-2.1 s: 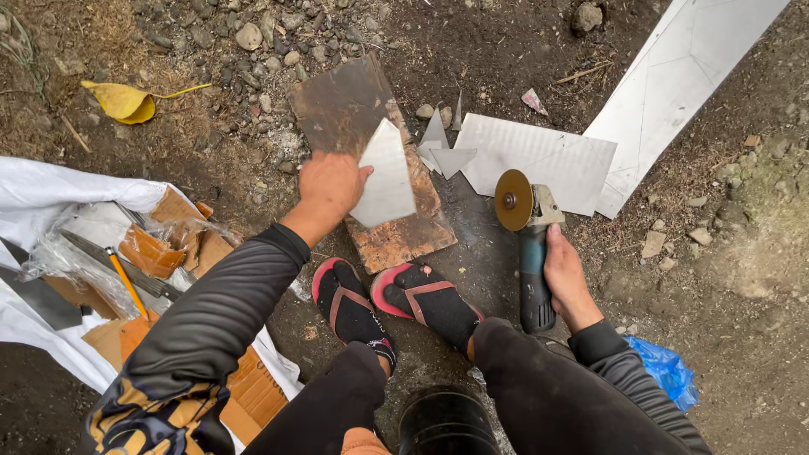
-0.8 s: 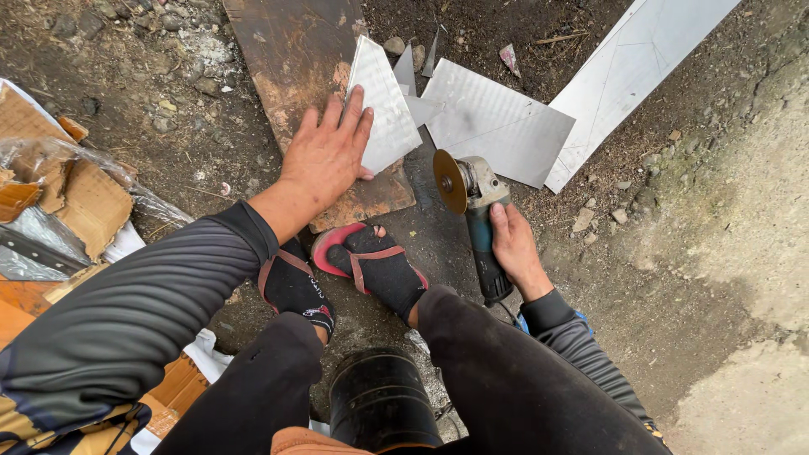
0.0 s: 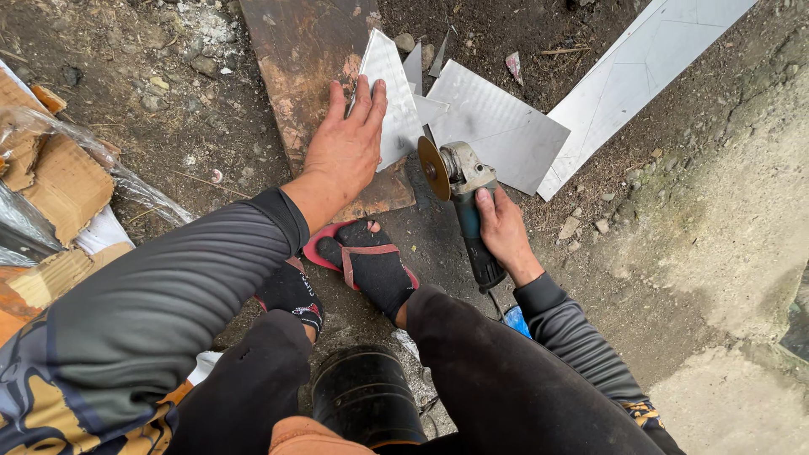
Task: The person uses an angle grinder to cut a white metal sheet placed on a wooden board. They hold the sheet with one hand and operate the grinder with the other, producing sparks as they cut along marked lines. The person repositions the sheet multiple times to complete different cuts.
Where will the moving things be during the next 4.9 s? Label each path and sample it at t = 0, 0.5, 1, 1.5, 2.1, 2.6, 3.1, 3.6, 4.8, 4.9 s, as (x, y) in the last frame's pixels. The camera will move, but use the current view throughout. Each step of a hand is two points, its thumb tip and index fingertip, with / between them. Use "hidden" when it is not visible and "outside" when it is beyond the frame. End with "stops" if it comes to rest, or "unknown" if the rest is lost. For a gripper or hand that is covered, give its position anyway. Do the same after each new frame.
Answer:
angle grinder: (469, 202) (471, 200) (471, 198) (470, 193) (471, 190) (472, 189) (470, 186) (470, 184) stops
left hand: (372, 148)/(371, 104) (371, 148)/(367, 114) (371, 148)/(367, 120) (372, 148)/(365, 120) (373, 146)/(365, 122) (373, 149)/(365, 126) (376, 148)/(370, 122) (369, 153)/(364, 130) stops
right hand: (482, 191)/(481, 190) (484, 188)/(479, 198) (484, 186)/(482, 197) (482, 180)/(487, 190) (483, 177)/(486, 193) (481, 175)/(483, 186) (480, 172)/(484, 184) (482, 173)/(479, 184) (482, 164)/(486, 180) (484, 164)/(484, 177)

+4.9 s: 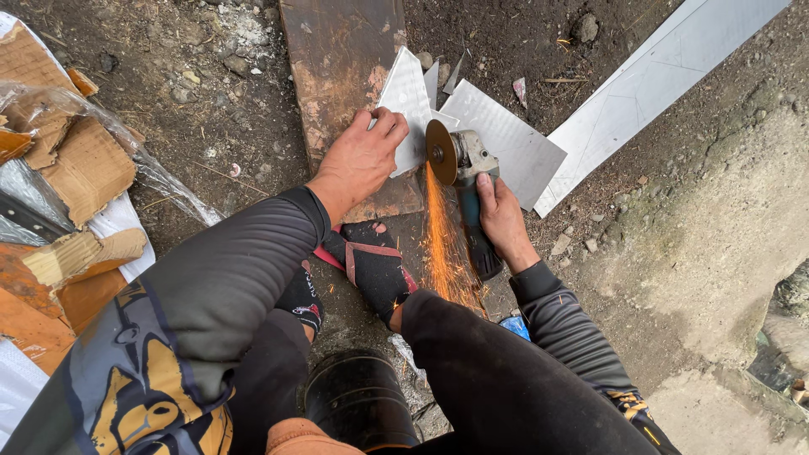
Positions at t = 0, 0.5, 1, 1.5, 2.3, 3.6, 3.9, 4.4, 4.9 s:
angle grinder: (470, 191) (469, 194) (468, 189) (467, 188) (468, 184) (469, 177) stops
right hand: (483, 178)/(481, 190) (482, 180)/(481, 194) (480, 175)/(481, 190) (481, 172)/(480, 190) (481, 167)/(483, 187) (484, 162)/(481, 183) (483, 161)/(481, 178) stops

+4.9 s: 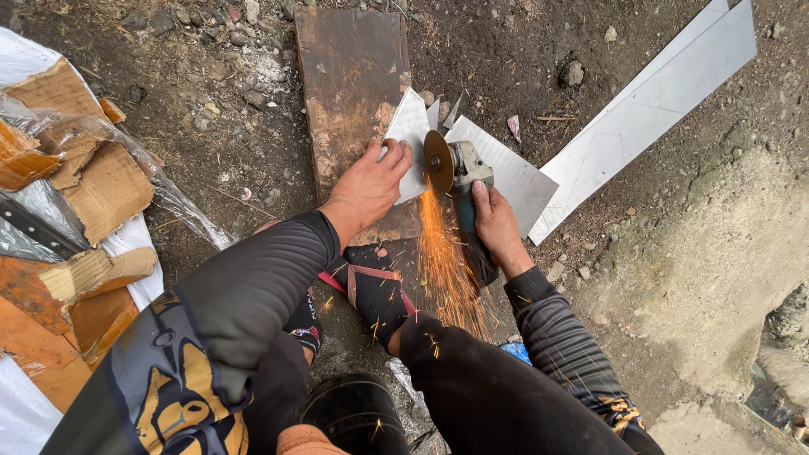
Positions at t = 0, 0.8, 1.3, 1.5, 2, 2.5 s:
right hand: (477, 184)/(477, 202) (479, 178)/(476, 191) (478, 175)/(478, 194) (479, 173)/(478, 190) (479, 171)/(476, 186) (479, 170)/(475, 183)

